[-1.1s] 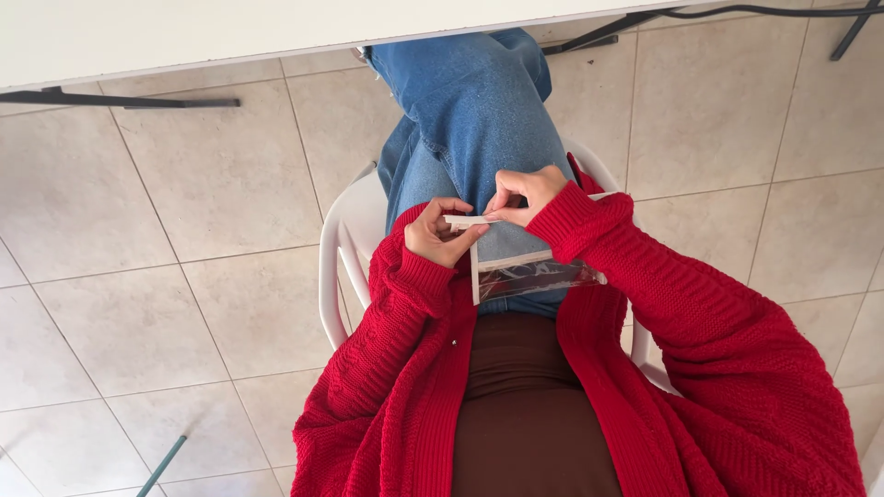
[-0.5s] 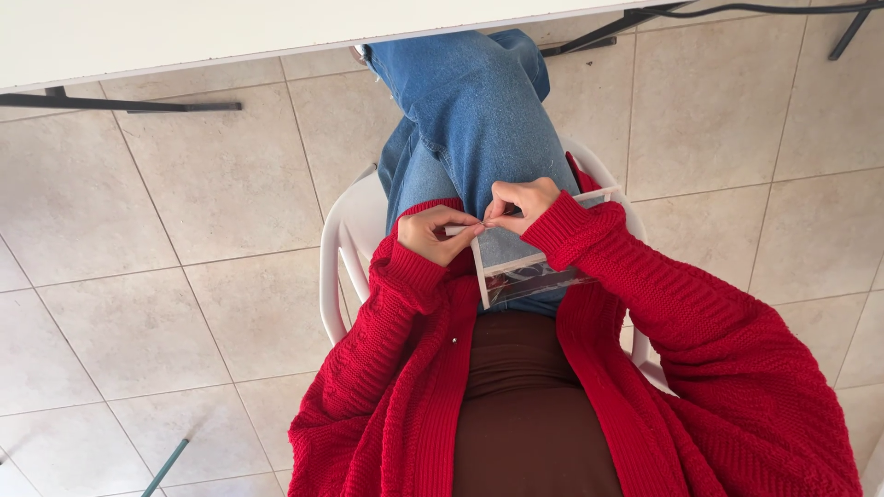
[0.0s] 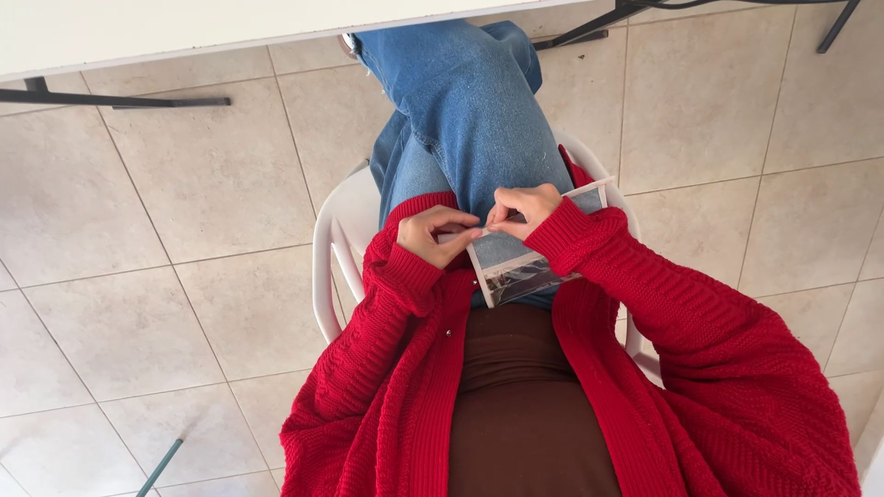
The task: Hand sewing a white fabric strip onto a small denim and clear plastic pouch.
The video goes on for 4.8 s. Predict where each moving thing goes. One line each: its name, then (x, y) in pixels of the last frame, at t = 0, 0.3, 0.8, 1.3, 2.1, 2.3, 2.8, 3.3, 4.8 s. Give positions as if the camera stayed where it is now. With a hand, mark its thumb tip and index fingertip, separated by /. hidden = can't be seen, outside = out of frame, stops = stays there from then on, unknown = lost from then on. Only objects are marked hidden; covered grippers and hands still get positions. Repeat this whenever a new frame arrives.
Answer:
denim and clear plastic pouch with white trim: (539, 250) (540, 250) (539, 251) (540, 241) (537, 231) (534, 233) (531, 231) (525, 241) (544, 252)
left hand: (477, 233)/(473, 222) (476, 234)/(474, 231) (468, 237)/(467, 233) (471, 240)/(469, 243) (475, 256)/(489, 255) (475, 263)/(487, 259) (473, 262)/(482, 259) (473, 248)/(481, 241) (471, 204)/(469, 198)
right hand: (489, 228)/(501, 222) (490, 227)/(502, 220) (501, 211)/(513, 215) (502, 257)/(503, 253) (506, 268)/(507, 270) (500, 269)/(504, 275) (499, 271)/(505, 274) (510, 229)/(511, 224) unknown

